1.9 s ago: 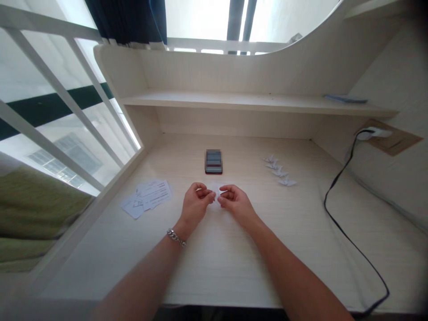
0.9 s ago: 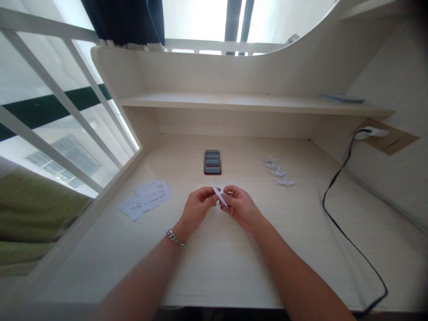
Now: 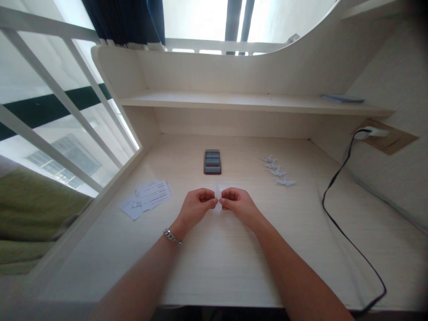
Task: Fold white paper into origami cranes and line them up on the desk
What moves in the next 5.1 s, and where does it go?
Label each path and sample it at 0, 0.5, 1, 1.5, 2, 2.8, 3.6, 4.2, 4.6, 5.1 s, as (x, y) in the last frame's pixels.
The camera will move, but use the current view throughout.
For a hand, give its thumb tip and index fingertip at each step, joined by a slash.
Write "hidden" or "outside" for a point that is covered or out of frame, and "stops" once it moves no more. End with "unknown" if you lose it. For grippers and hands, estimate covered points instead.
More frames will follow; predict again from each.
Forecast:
left hand: (219, 201)/(218, 198) (218, 202)/(219, 200) (217, 199)/(217, 194) (217, 200)/(218, 197) (218, 200)/(218, 198) (217, 199)/(216, 195) (215, 196)/(212, 191) (220, 198)/(220, 199) (218, 199)/(219, 201) (215, 198)/(216, 199)

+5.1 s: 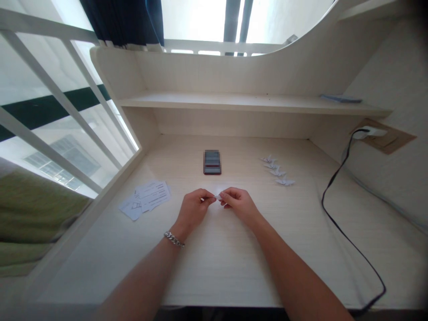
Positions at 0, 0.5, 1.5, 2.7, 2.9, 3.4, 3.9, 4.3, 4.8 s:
left hand: (215, 199)/(216, 199) (215, 199)/(216, 193) (216, 196)/(216, 193) (216, 195)/(213, 192) (216, 194)/(212, 191) (217, 197)/(214, 188) (219, 198)/(217, 192) (218, 197)/(217, 192) (217, 197)/(214, 188)

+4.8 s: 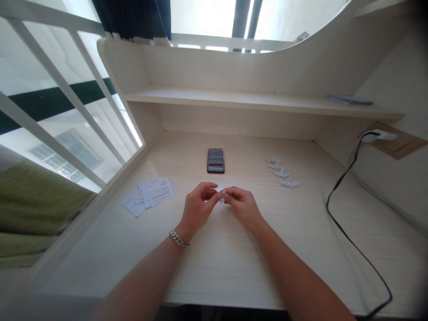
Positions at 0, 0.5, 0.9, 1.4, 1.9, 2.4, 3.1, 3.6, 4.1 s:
left hand: (221, 196)/(218, 187) (222, 195)/(221, 192) (223, 196)/(226, 191) (221, 194)/(222, 193) (225, 198)/(223, 191) (222, 196)/(221, 191) (222, 197)/(223, 198) stops

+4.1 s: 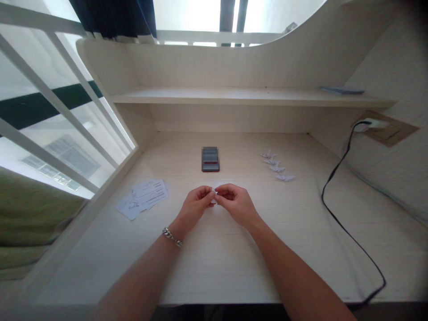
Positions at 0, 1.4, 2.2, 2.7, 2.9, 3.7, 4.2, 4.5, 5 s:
right hand: (216, 197)/(216, 192) (217, 195)/(220, 192) (219, 195)/(218, 191) (218, 202)/(219, 199) (219, 202)/(221, 201) (222, 200)/(220, 200) (222, 198)/(219, 198) stops

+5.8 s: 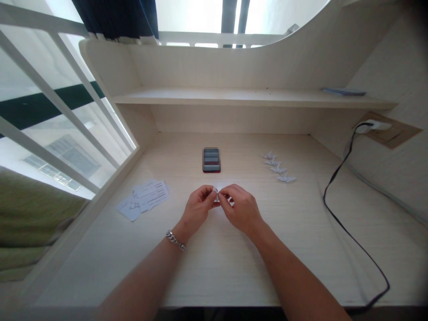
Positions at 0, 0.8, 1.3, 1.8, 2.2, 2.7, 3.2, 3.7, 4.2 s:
white origami paper crane: (217, 193) (218, 194) (218, 192) (217, 192) (218, 192) (220, 195) (220, 198) (220, 202) (217, 195)
left hand: (219, 193)/(218, 195) (219, 194)/(218, 193) (219, 195)/(214, 187) (218, 195)/(214, 187) (219, 196)/(213, 188) (219, 198)/(214, 191) (218, 200)/(217, 197) (221, 198)/(218, 200) (217, 193)/(212, 192)

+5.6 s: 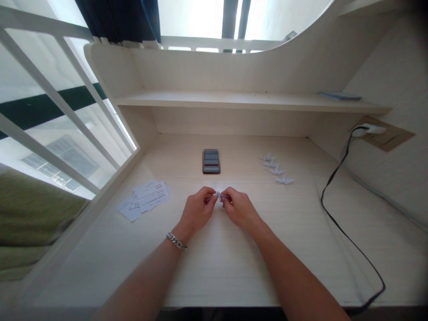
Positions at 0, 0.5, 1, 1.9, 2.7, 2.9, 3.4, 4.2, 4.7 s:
left hand: (218, 198)/(219, 195) (217, 198)/(218, 201) (219, 198)/(218, 208) (216, 193)/(218, 201) (215, 192)/(217, 202) (215, 193)/(216, 202) (217, 194)/(217, 202) (217, 193)/(217, 201) (213, 191)/(211, 201)
right hand: (223, 198)/(221, 200) (222, 198)/(222, 204) (223, 202)/(225, 211) (226, 192)/(228, 202) (227, 190)/(227, 201) (231, 189)/(234, 203) (237, 183)/(239, 203) (228, 187)/(229, 197) (227, 187)/(229, 198)

